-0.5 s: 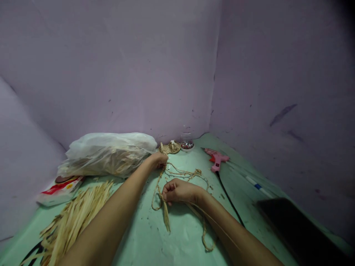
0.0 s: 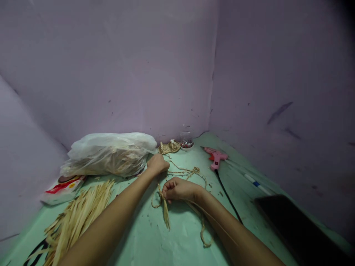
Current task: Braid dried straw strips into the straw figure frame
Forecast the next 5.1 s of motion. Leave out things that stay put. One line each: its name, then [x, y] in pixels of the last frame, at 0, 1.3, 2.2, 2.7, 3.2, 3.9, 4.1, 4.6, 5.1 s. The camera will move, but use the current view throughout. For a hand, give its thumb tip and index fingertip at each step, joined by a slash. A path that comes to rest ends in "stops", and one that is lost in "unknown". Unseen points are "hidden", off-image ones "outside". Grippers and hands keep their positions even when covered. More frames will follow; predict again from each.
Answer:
braided straw cord with loose ends: [161, 192] [168, 186] [159, 190] [166, 205] [169, 205] [165, 200] [166, 195] [159, 203] [172, 192]
left hand: [165, 166]/[163, 165] [156, 178]/[156, 176] [152, 187]/[156, 182] [150, 194]/[155, 190] [155, 193]/[153, 195] [142, 179]/[140, 182] [138, 176]/[136, 179] [144, 188]/[143, 194] [165, 173]/[164, 177]
right hand: [164, 198]/[165, 199] [168, 177]/[171, 179] [157, 188]/[163, 190] outside/[207, 236] [150, 195]/[154, 191] [175, 175]/[177, 178] [169, 189]/[181, 193] [164, 197]/[165, 200] [166, 171]/[166, 170]

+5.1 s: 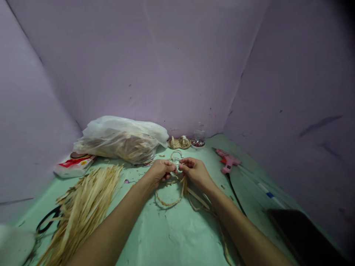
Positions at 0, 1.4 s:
braided straw cord with loose ends: [183, 186] [176, 183]
right hand: [178, 165]/[177, 164] [179, 173]/[180, 173]

